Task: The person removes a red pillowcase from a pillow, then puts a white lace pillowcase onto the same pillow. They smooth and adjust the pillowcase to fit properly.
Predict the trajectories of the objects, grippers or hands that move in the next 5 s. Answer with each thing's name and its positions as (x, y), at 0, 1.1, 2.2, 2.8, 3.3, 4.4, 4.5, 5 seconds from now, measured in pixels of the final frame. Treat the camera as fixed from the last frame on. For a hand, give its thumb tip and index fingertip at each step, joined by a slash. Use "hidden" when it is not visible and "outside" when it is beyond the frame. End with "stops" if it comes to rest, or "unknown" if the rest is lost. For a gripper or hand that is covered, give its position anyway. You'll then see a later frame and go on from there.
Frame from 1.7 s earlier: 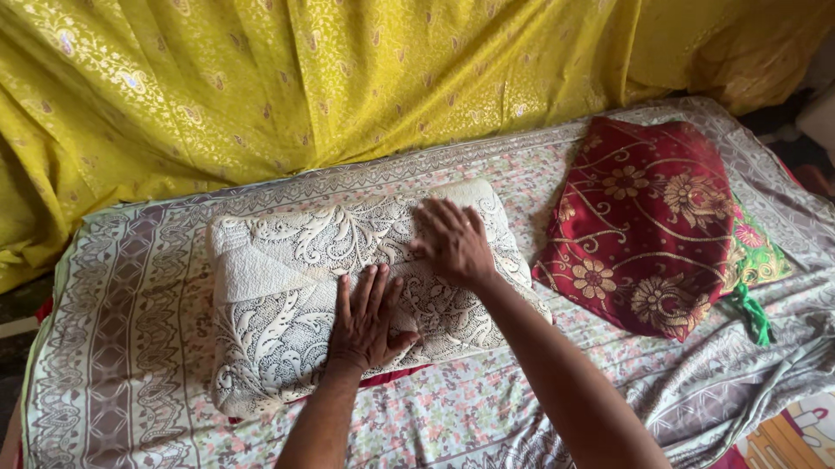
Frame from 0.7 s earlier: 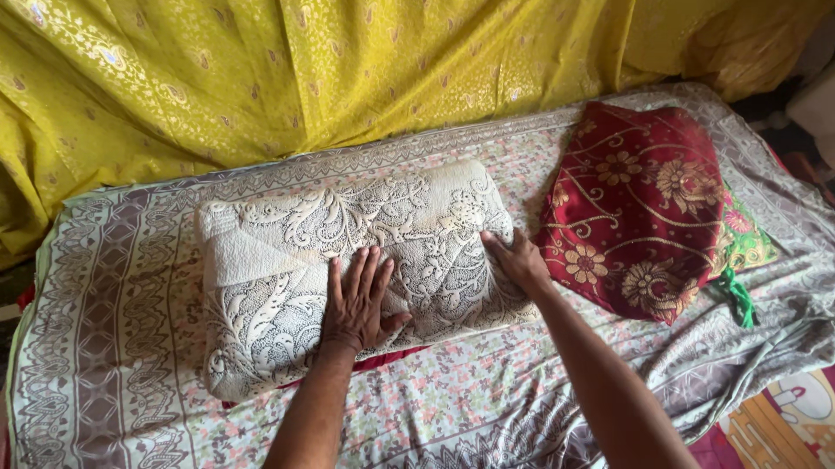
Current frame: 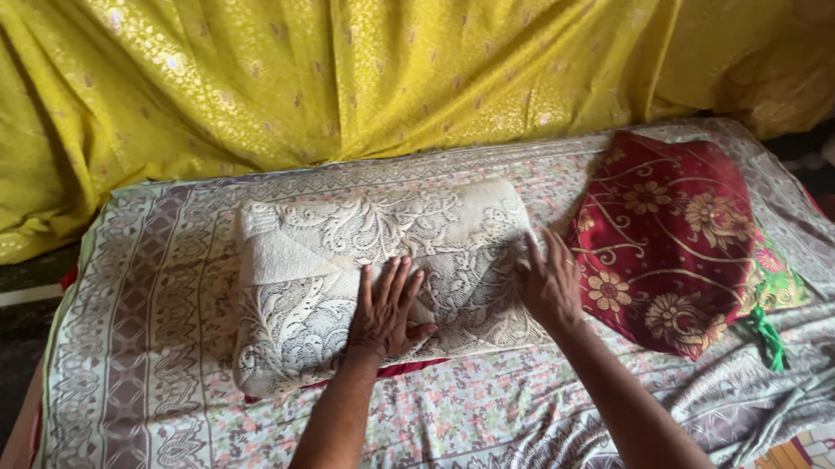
pillow in white lace pillowcase: (389, 283) (403, 285) (413, 285) (414, 282) (405, 282) (410, 285) (412, 285) (405, 285)
left hand: (436, 325)/(418, 268) (332, 327)/(296, 285) (300, 217)/(271, 211) (273, 200)/(257, 212) (276, 240)/(267, 241) (275, 320)/(243, 327) (275, 325)/(253, 341) (294, 304)/(254, 278)
right hand: (517, 266)/(529, 233) (439, 343)/(452, 245) (442, 348)/(449, 251) (445, 344)/(454, 252) (443, 342)/(451, 249) stops

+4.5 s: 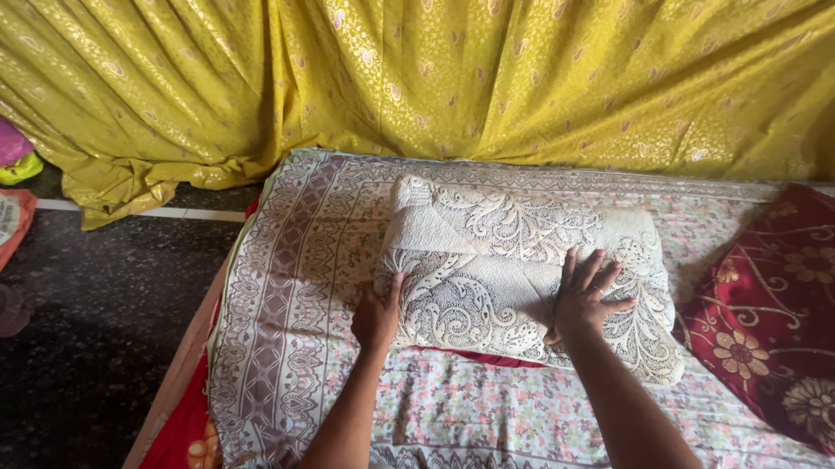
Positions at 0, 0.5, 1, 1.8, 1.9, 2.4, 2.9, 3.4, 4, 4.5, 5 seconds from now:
pillow in white lace pillowcase: (527, 275) (523, 271) (515, 271) (516, 270) (515, 273) (503, 274) (516, 271) (507, 273) (516, 274) (506, 274) (507, 271)
left hand: (399, 278)/(376, 288) (423, 262)/(395, 232) (513, 283)/(520, 240) (520, 291)/(516, 249) (519, 291)/(517, 247) (520, 291)/(517, 244) (517, 290)/(515, 243) (522, 288)/(519, 242) (523, 290)/(522, 242) (515, 289)/(514, 246) (515, 282)/(513, 240)
right hand: (543, 339)/(573, 249) (544, 338)/(572, 247) (503, 326)/(534, 274) (518, 217)/(537, 183) (527, 212)/(548, 185) (632, 201)/(654, 208) (506, 198)/(514, 178) (614, 214)/(630, 194) (539, 295)/(559, 258) (643, 303)/(681, 287) (554, 229)/(573, 199)

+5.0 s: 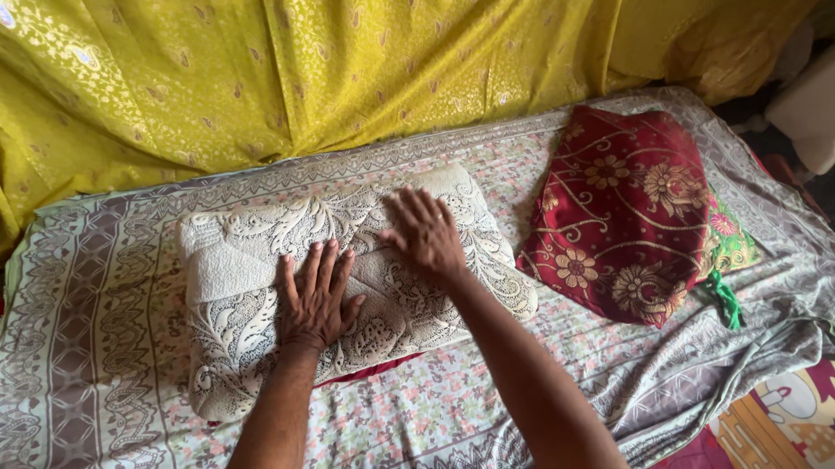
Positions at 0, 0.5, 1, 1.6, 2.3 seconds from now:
right hand: (380, 230)/(393, 191) (476, 210)/(496, 226) (464, 220)/(493, 222) (472, 297)/(518, 234) (482, 285)/(504, 273)

